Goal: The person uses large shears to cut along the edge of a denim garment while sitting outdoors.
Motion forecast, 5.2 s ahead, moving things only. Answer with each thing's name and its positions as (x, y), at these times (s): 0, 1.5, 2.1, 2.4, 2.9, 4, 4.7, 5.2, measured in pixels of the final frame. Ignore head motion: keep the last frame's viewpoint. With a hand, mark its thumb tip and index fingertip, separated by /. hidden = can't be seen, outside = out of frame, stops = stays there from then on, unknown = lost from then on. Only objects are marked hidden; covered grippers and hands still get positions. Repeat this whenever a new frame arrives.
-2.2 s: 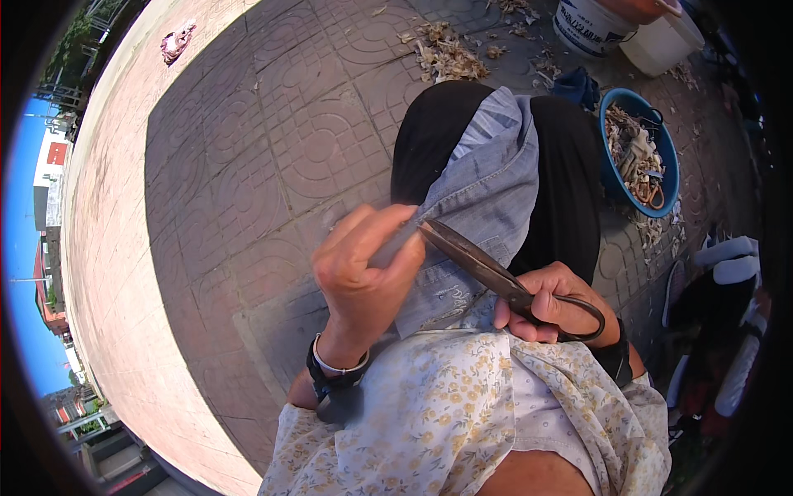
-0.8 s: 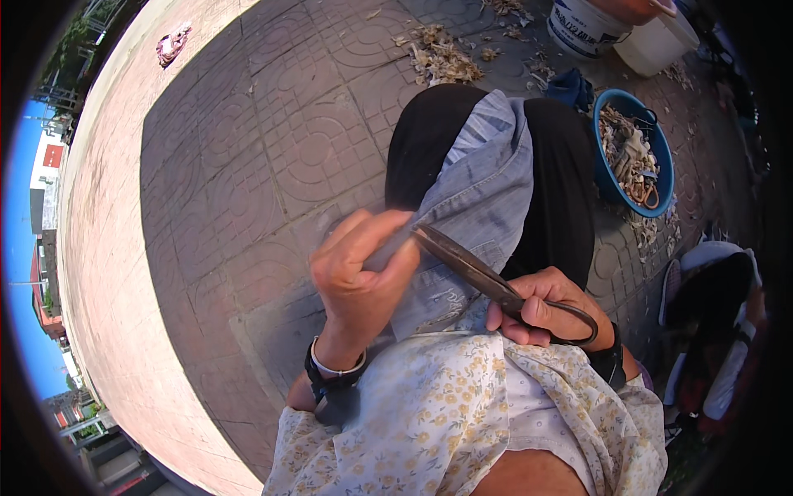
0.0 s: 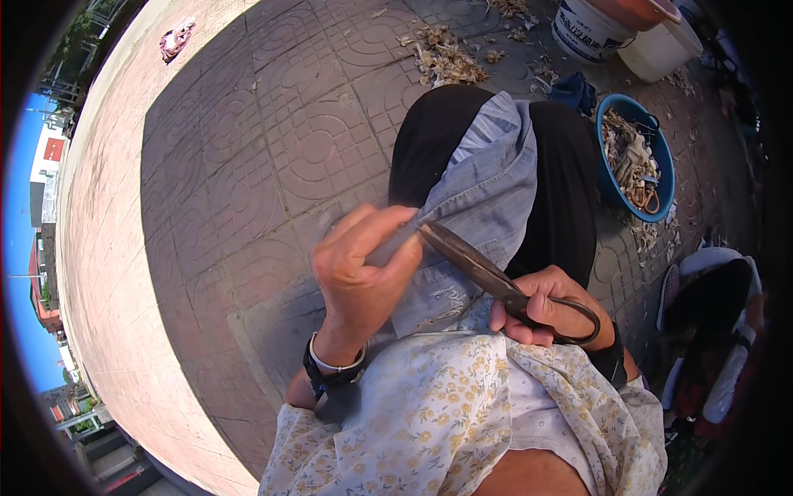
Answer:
left hand: (406, 233)/(405, 212) (428, 241)/(410, 217) (415, 238)/(409, 218) (412, 233)/(406, 217) (414, 239)/(406, 222) (412, 238)/(405, 223) (402, 233)/(398, 225) (415, 244)/(407, 231)

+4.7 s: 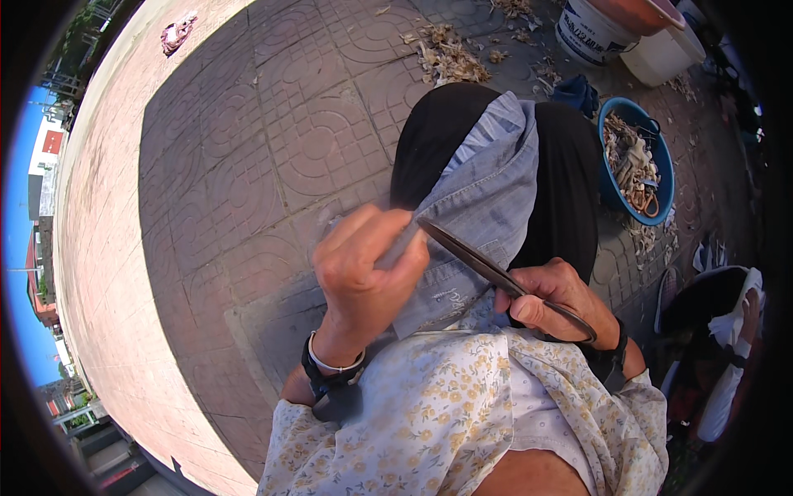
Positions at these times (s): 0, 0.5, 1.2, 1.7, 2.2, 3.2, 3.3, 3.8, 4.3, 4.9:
large dark metal shears: (506, 281) (518, 268) (514, 288) (514, 288) (510, 286) (528, 279) (523, 290) (517, 295) (516, 294) (507, 287)
light blue denim garment: (472, 215) (477, 212) (474, 213) (474, 213) (473, 213) (478, 218) (478, 215) (477, 216) (475, 216) (483, 230)
left hand: (408, 231)/(404, 223) (420, 242)/(413, 229) (419, 240)/(409, 223) (418, 238)/(411, 222) (415, 239)/(412, 226) (428, 256)/(417, 239) (426, 255)/(417, 239) (425, 254)/(417, 238) (425, 253)/(415, 237) (449, 265)/(441, 253)
right hand: (508, 314)/(519, 316) (546, 294)/(509, 304) (548, 303)/(511, 326) (546, 298)/(509, 327) (531, 309)/(510, 325) (568, 309)/(518, 321) (563, 313)/(517, 327) (552, 315)/(516, 334) (548, 311)/(515, 335) (521, 315)/(509, 322)

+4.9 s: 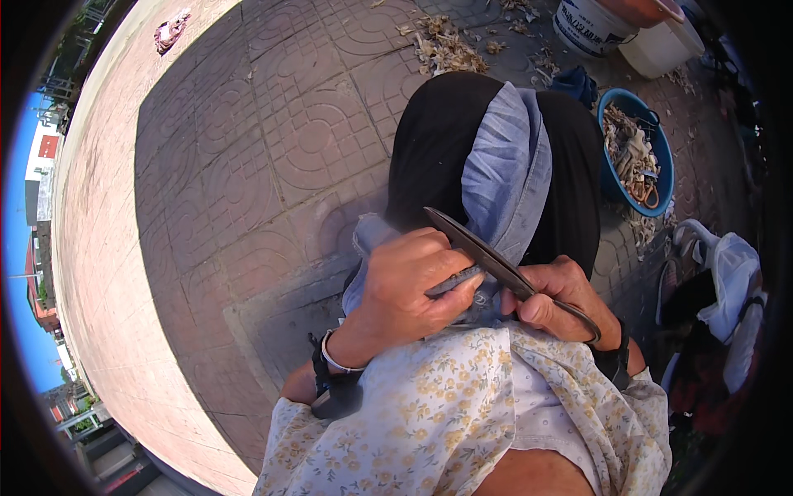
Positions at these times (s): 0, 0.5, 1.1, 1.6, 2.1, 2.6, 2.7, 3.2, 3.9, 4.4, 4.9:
large dark metal shears: (513, 279) (530, 274) (523, 282) (522, 278) (514, 278) (522, 256) (521, 262) (528, 278) (523, 276) (517, 276) (518, 254)
light blue denim garment: (488, 221) (480, 203) (479, 204) (478, 203) (477, 203) (486, 201) (486, 202) (479, 203) (478, 203) (478, 202) (495, 208)
left hand: (453, 257)/(445, 244) (443, 240)/(422, 213) (428, 233)/(418, 215) (429, 233)/(419, 216) (434, 238)/(422, 222) (437, 243)/(425, 225) (436, 241)/(423, 223) (430, 233)/(418, 216) (429, 233)/(419, 212) (427, 236)/(417, 218) (449, 255)/(441, 234)
right hand: (529, 307)/(515, 314) (568, 300)/(521, 314) (558, 296)/(518, 321) (550, 287)/(518, 319) (523, 314)/(521, 311) (547, 280)/(520, 294) (550, 289)/(517, 302) (562, 297)/(526, 315) (557, 293)/(520, 317) (546, 292)/(517, 316) (524, 294)/(521, 300)

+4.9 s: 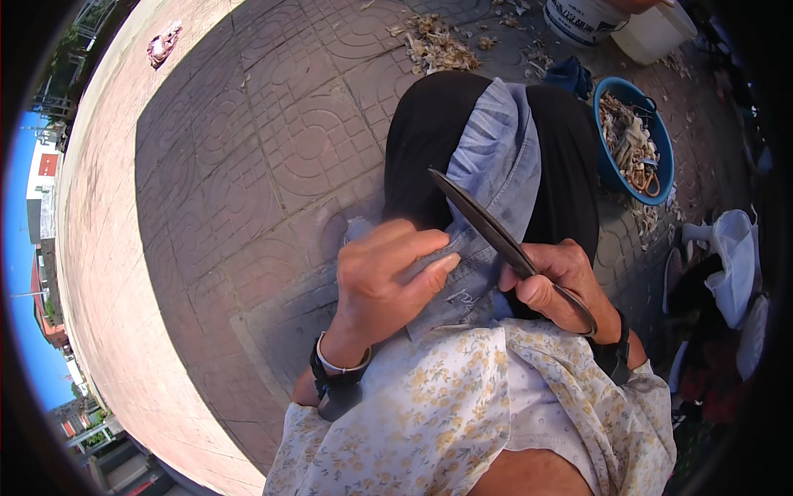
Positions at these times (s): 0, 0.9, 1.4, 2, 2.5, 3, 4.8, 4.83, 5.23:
large dark metal shears: (513, 254) (492, 259) (485, 251) (489, 257) (480, 264) (478, 256) (522, 275) stops
light blue denim garment: (488, 208) (477, 198) (463, 184) (455, 185) (460, 181) (464, 165) (466, 203) stops
left hand: (444, 258)/(434, 238) (406, 249)/(387, 205) (393, 225)/(390, 208) (388, 224)/(380, 211) (389, 222)/(381, 209) (389, 212)/(384, 200) (425, 223)/(419, 205) stops
right hand: (520, 295)/(520, 299) (498, 272)/(504, 292) (482, 260)/(483, 284) (486, 280)/(490, 275) (471, 308)/(479, 282) (475, 294)/(466, 279) (540, 312)/(512, 291) (540, 312)/(511, 293) (540, 301)/(511, 297)

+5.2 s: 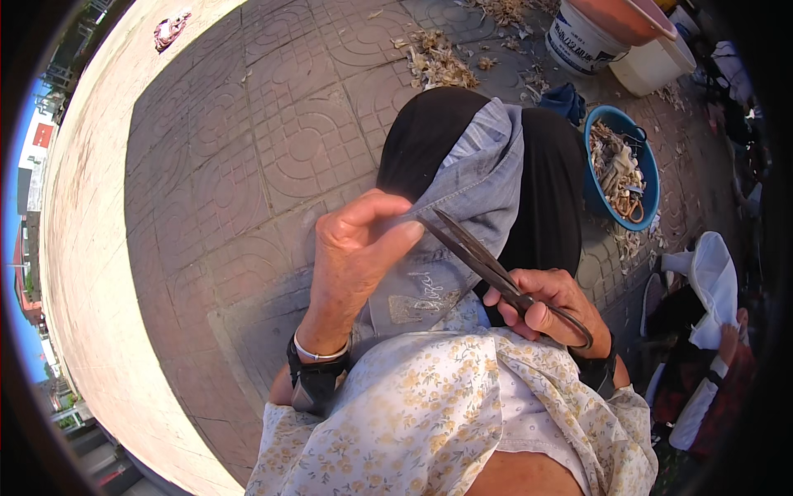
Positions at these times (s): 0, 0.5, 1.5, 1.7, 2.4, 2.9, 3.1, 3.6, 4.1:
large dark metal shears: (506, 284) (501, 277) (511, 289) (509, 292) (514, 284) (499, 285) (498, 285) (525, 273) (510, 295)
light blue denim garment: (455, 211) (456, 212) (461, 218) (460, 219) (461, 217) (459, 217) (458, 219) (460, 227) (460, 220)
left hand: (417, 233)/(415, 213) (420, 234)/(414, 215) (422, 239)/(416, 223) (422, 240)/(413, 225) (423, 242)/(415, 225) (430, 244)/(416, 228) (432, 245)/(415, 230) (432, 252)/(417, 232) (425, 248)/(418, 228)
right hand: (521, 310)/(492, 307) (518, 315)/(492, 295) (535, 318)/(500, 315) (532, 319)/(499, 315) (543, 299)/(504, 313) (502, 333)/(492, 300) (501, 336)/(498, 300) (557, 312)/(508, 300) (550, 325)/(503, 321)

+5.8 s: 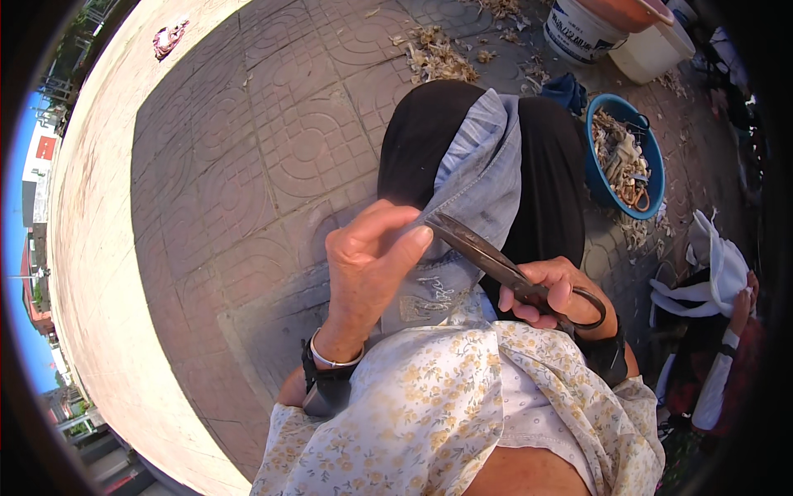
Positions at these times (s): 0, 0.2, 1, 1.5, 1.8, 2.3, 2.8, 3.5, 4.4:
large dark metal shears: (514, 278) (512, 275) (505, 279) (533, 249) (522, 265) (513, 279) (511, 276) (513, 258) (515, 281)
left hand: (425, 235)/(423, 221) (424, 234)/(421, 220) (426, 237)/(414, 221) (440, 254)/(432, 239) (421, 244)/(417, 226) (423, 240)/(419, 219) (422, 238)/(420, 221) (434, 247)/(429, 229) (428, 240)/(423, 226)
right hand: (573, 287)/(508, 310) (572, 281)/(507, 309) (530, 310)/(495, 305) (554, 283)/(514, 279) (576, 283)/(510, 294) (566, 293)/(509, 312) (564, 280)/(505, 310) (572, 266)/(504, 287) (567, 290)/(510, 315)

